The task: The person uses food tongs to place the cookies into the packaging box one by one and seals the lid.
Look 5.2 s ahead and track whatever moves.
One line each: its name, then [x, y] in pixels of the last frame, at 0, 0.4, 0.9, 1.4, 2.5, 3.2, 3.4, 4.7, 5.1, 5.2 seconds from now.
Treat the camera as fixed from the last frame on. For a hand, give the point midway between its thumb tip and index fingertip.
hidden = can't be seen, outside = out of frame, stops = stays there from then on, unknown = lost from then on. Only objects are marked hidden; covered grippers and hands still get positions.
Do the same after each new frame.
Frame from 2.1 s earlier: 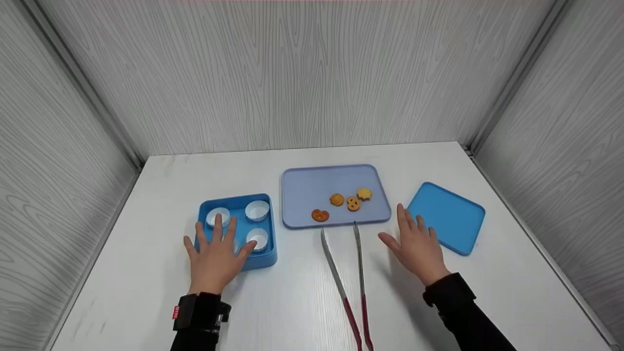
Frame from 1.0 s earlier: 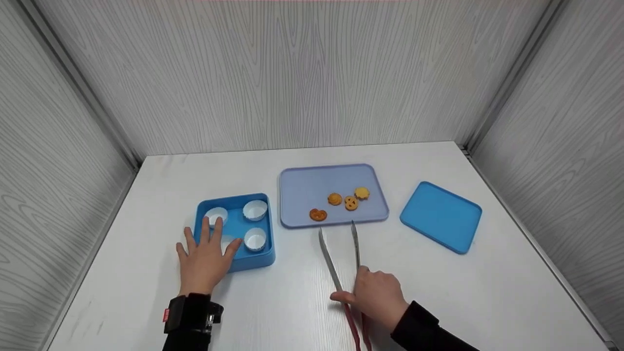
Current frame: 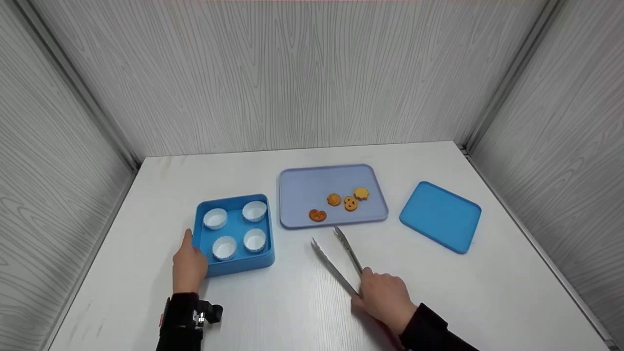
metal tongs with red handles: [358, 286] [361, 286] [364, 285] [373, 277] [387, 247] [407, 229] [411, 229] [403, 218] stops
blue box with white paper cups: [234, 234] [234, 234] [234, 234] [234, 234] [243, 244] [291, 264] [303, 267] [326, 273] [332, 271] [333, 272]
left hand: [187, 234] [188, 235] [188, 235] [187, 236] [192, 242] [241, 252] [254, 254] [281, 263] [287, 265] [288, 265]
right hand: [357, 289] [359, 289] [365, 291] [370, 279] [386, 250] [407, 235] [411, 234] [408, 228] stops

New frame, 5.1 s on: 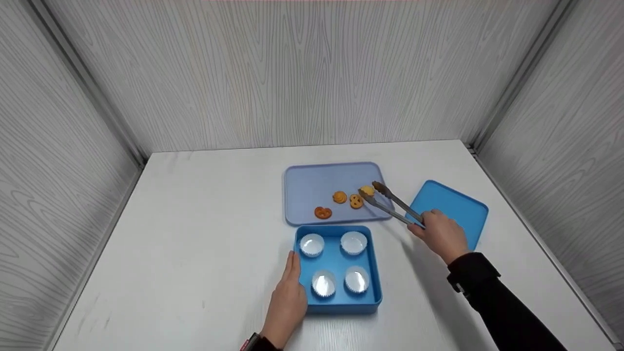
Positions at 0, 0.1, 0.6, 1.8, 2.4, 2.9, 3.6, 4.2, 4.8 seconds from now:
metal tongs with red handles: [409, 216] [408, 217] [408, 218] [418, 225] [426, 245] [419, 250] [414, 250] stops
yellow flower-shaped cookie: [368, 191] [368, 191] [367, 191] [362, 193] [355, 225] [352, 235] [352, 236] [352, 236] [353, 241]
right hand: [413, 226] [412, 226] [410, 227] [425, 236] [432, 253] [428, 258] [422, 256] stops

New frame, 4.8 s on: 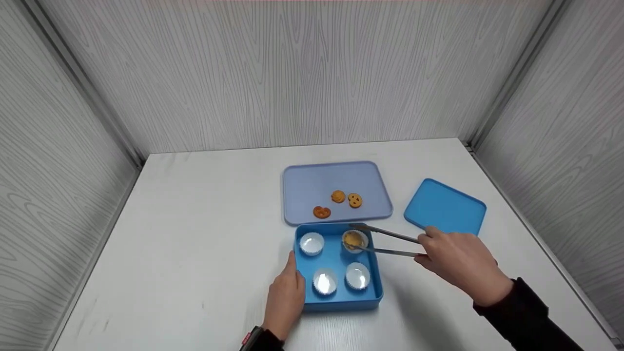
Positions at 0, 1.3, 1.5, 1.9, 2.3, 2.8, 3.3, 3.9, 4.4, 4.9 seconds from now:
metal tongs with red handles: [411, 247] [419, 220] [416, 220] [410, 221] [405, 221] stops
right hand: [420, 252] [425, 230] [422, 230] [415, 231] stops

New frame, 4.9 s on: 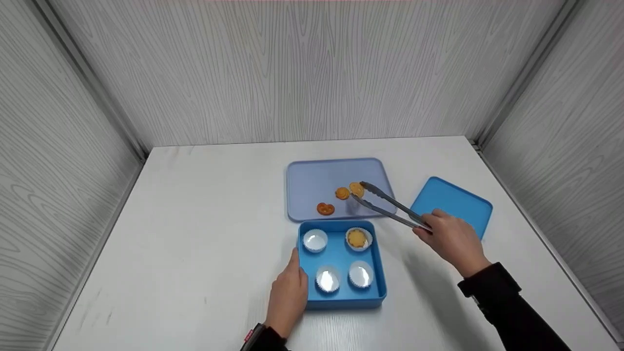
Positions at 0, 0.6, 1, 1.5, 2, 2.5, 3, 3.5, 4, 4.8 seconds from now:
metal tongs with red handles: [409, 218] [396, 235] [388, 248] [382, 249] [379, 249] [378, 249] [378, 249] [381, 248] [389, 243] [403, 222]
chocolate chip cookie: [356, 190] [331, 208] [320, 231] [316, 237] [315, 238] stops
right hand: [416, 229] [405, 242] [395, 253] [389, 254] [387, 253] [385, 253] [386, 253] [388, 252] [396, 248] [408, 232]

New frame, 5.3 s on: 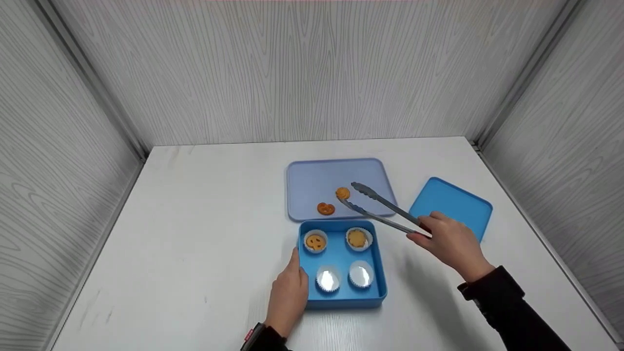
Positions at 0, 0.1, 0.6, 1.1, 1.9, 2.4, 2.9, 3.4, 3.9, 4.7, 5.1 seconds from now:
metal tongs with red handles: [404, 221] [404, 221] [400, 218] [394, 213] [388, 210] [388, 211] [389, 211] [392, 213] [399, 216] [412, 231] [417, 239]
round golden swirl cookie: [342, 193] [342, 193] [342, 193] [342, 193] [342, 193] [342, 193] [343, 193] [343, 193] [345, 190] [349, 205] [349, 216]
right hand: [410, 233] [410, 232] [406, 228] [400, 222] [391, 219] [389, 219] [389, 218] [393, 220] [400, 222] [417, 238] [421, 244]

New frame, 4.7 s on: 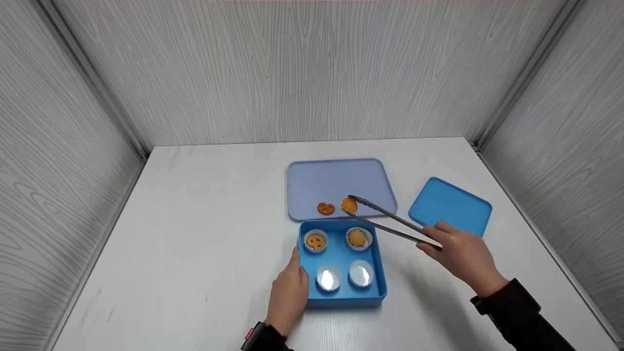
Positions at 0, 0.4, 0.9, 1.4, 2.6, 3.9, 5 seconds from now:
metal tongs with red handles: [411, 231] [416, 239] [428, 251] [433, 260] [434, 260] [430, 260] [424, 226]
round golden swirl cookie: [349, 205] [349, 215] [355, 237] [357, 257] [362, 269] [358, 278] [358, 278]
right hand: [417, 238] [421, 244] [435, 256] [440, 265] [448, 265] [443, 263] [431, 232]

